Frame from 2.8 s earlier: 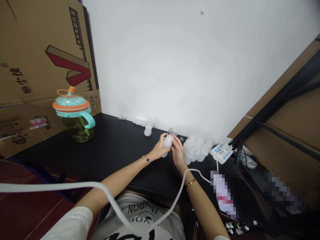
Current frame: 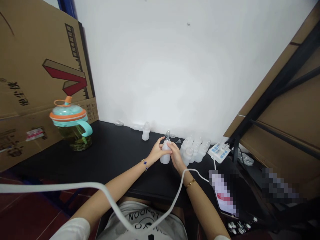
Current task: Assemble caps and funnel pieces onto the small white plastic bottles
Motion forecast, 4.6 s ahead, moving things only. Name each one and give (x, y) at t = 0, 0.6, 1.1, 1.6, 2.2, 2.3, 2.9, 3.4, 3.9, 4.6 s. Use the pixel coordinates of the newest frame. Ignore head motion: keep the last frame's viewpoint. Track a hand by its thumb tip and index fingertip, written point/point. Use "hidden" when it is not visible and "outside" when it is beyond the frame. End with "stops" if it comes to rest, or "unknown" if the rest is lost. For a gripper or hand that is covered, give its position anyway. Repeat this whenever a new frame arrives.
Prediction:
left hand: (173, 152)/(165, 138) (171, 151)/(163, 136) (172, 152)/(166, 137) (172, 151)/(167, 138) (172, 153)/(168, 140) (172, 153)/(168, 140) (172, 153)/(168, 140) (172, 152)/(168, 143) (172, 149)/(168, 146) (173, 151)/(167, 147)

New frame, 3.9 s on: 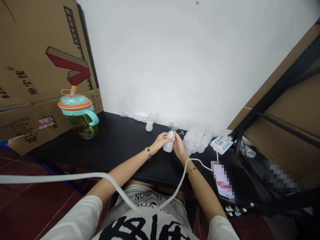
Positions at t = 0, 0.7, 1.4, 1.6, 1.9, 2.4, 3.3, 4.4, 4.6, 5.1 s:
left hand: (175, 140)/(171, 136) (176, 142)/(171, 138) (176, 143)/(170, 138) (176, 144)/(170, 138) (176, 143)/(171, 138) (175, 139)/(172, 137) (175, 141)/(171, 138) (173, 138)/(171, 136) (171, 134)/(172, 136) (170, 133)/(171, 136)

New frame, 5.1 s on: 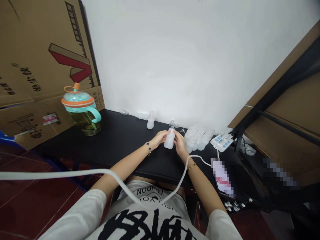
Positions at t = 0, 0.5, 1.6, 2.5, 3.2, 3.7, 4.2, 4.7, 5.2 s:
small white plastic bottle: (170, 139) (167, 137) (162, 132) (162, 133) (165, 138) stops
clear plastic cap: (172, 123) (172, 123) (172, 122) (171, 129) stops
left hand: (171, 130)/(172, 134) (171, 130)/(169, 133) (166, 125)/(163, 127) (166, 126)/(164, 129) (171, 131)/(170, 133) (169, 133)/(167, 134) stops
right hand: (174, 131)/(172, 130) (174, 132)/(171, 131) (171, 125)/(171, 120) (175, 130)/(176, 127) (177, 129)/(175, 129) (177, 129)/(178, 130) (174, 130)/(175, 128) stops

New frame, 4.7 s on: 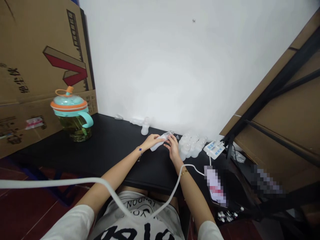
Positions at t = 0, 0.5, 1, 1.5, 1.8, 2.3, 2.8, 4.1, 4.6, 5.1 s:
left hand: (165, 139)/(162, 141) (165, 140)/(162, 141) (165, 139)/(163, 142) (165, 139)/(164, 141) (166, 140)/(166, 139) (167, 141)/(166, 136) stops

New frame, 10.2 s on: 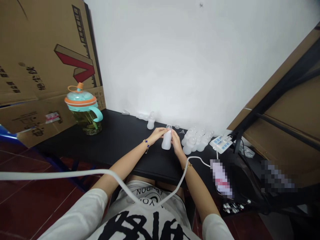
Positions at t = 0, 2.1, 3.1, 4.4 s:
small white plastic bottle: (167, 140) (172, 134) (174, 134) (182, 140)
clear plastic cap: (169, 128) (175, 128) (176, 129) (185, 134)
left hand: (169, 129)/(171, 132) (171, 135)/(171, 131) (170, 135)/(170, 134) (168, 136)/(170, 133)
right hand: (172, 130)/(168, 129) (162, 139)/(163, 132) (166, 136)/(164, 131) (170, 133)/(179, 129)

